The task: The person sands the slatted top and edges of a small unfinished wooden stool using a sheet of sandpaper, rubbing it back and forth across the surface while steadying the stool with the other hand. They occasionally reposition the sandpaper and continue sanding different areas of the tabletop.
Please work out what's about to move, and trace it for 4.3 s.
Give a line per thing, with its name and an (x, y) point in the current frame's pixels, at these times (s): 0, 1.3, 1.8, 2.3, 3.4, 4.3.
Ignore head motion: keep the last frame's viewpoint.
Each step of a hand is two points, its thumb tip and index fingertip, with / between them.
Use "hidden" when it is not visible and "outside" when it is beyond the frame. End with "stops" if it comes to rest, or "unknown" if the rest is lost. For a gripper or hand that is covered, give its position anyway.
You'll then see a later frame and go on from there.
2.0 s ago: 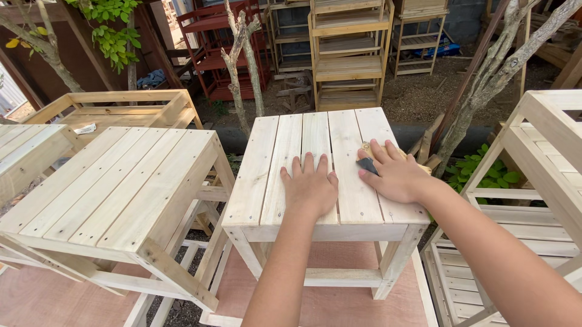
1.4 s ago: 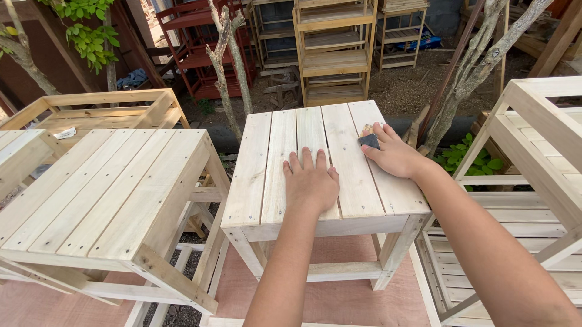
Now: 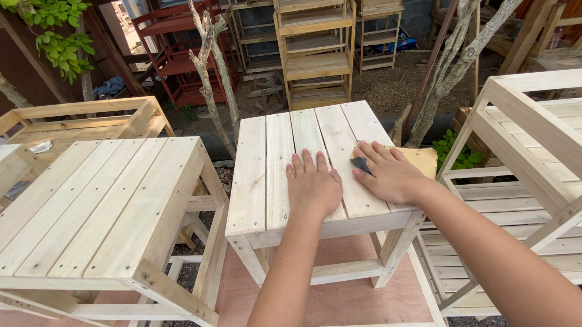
tan and black sandpaper sheet: (400, 161) (408, 182) (412, 187) (418, 197) (378, 186) (365, 169)
small pale wooden stool with slatted top: (316, 171) (309, 173) (307, 174) (304, 173) (300, 175) (304, 172)
left hand: (333, 169)/(317, 152) (329, 171)/(315, 155) (326, 172)/(312, 155) stops
right hand: (352, 170)/(353, 143) (358, 195)/(357, 166) (362, 199)/(360, 170) (376, 212)/(369, 187) (355, 202)/(353, 176) (350, 177)/(352, 152)

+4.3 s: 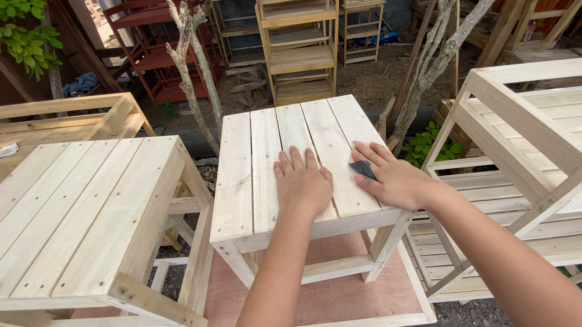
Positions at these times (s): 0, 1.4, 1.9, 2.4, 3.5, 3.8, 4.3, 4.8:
tan and black sandpaper sheet: (366, 166) (360, 152) (379, 163) (344, 162) (345, 103) (356, 101) (367, 107) (357, 94)
small pale wooden stool with slatted top: (302, 171) (302, 175) (295, 179) (287, 172) (303, 113) (311, 105) (312, 104) (306, 97)
left hand: (323, 168)/(307, 151) (322, 173)/(305, 153) (313, 177)/(297, 159) (285, 173)/(274, 154) (306, 108)/(294, 98) (313, 99)/(299, 90) (308, 100)/(295, 92) (305, 95)/(290, 87)
right hand: (352, 176)/(351, 149) (348, 161)/(348, 139) (319, 169)/(326, 143) (295, 173)/(298, 148) (307, 109)/(303, 97) (323, 116)/(313, 103) (338, 124)/(328, 110) (323, 105)/(318, 94)

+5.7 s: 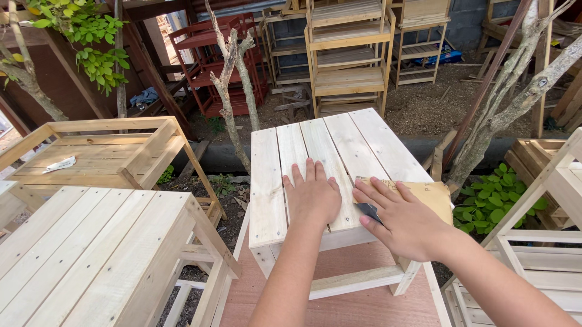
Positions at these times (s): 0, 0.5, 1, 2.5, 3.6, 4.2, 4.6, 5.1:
tan and black sandpaper sheet: (415, 197) (405, 205) (388, 184) (413, 210) (403, 212) (398, 193) (376, 172) (363, 170)
small pale wooden stool with slatted top: (335, 178) (328, 179) (328, 177) (325, 184) (322, 185) stops
left hand: (330, 179)/(316, 162) (326, 180)/(313, 163) (321, 179)/(309, 162) (320, 184)/(310, 168) (318, 186)/(307, 169) stops
right hand: (357, 214)/(352, 183) (354, 221)/(343, 193) (340, 208)/(332, 181) (366, 216)/(363, 188) (350, 211)/(354, 179) (342, 205)/(339, 174) (327, 183)/(329, 161) (310, 179)/(313, 155)

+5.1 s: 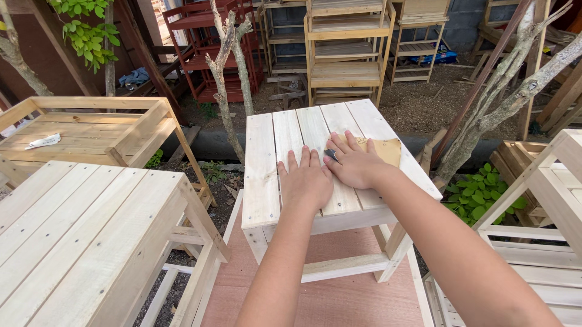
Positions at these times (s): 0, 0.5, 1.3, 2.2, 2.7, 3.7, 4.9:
tan and black sandpaper sheet: (372, 152) (375, 151) (395, 184) (355, 128) (359, 138) (400, 191) (397, 173)
right hand: (321, 158)/(323, 136) (324, 158)/(327, 137) (345, 200)/(339, 172) (303, 134)/(307, 117) (313, 150)/(315, 130) (349, 213)/(340, 181) (346, 186)/(343, 159)

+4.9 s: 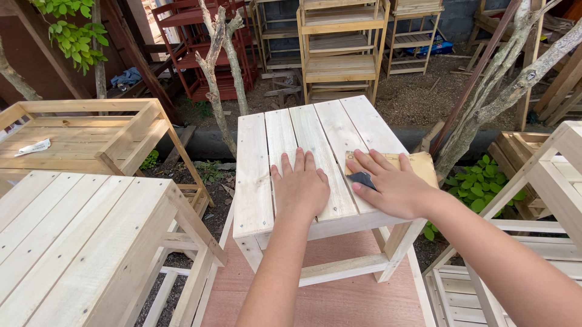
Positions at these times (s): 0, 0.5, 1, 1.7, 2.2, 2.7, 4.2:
tan and black sandpaper sheet: (400, 170) (420, 182) (398, 188) (393, 162) (430, 185) (436, 202) (450, 218)
right hand: (348, 185)/(344, 156) (369, 197)/(362, 165) (387, 207)/(381, 172) (371, 177)/(369, 150) (372, 200)/(367, 168) (383, 219)/(373, 180) (404, 236)/(396, 199)

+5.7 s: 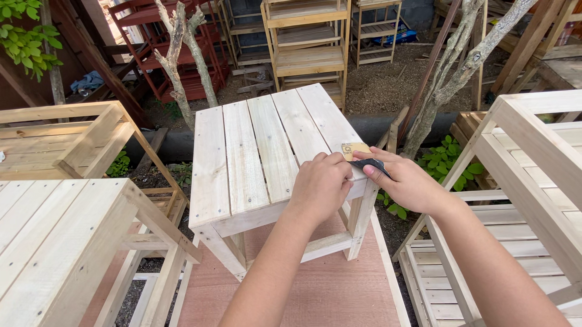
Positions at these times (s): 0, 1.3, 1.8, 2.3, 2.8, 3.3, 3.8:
tan and black sandpaper sheet: (362, 156) (379, 173) (379, 166) (365, 166) (336, 136) (323, 126) (315, 126)
left hand: (349, 184)/(346, 181) (294, 153)/(288, 143) (293, 153)/(287, 141) (291, 155)/(278, 141) (289, 152)/(272, 137) (281, 158)/(271, 142) (281, 158)/(271, 143)
right hand: (364, 170)/(355, 158) (347, 203)/(336, 175) (347, 189)/(335, 164) (331, 185)/(318, 165) (327, 150)/(320, 130) (279, 143)/(281, 123) (280, 140)/(274, 126)

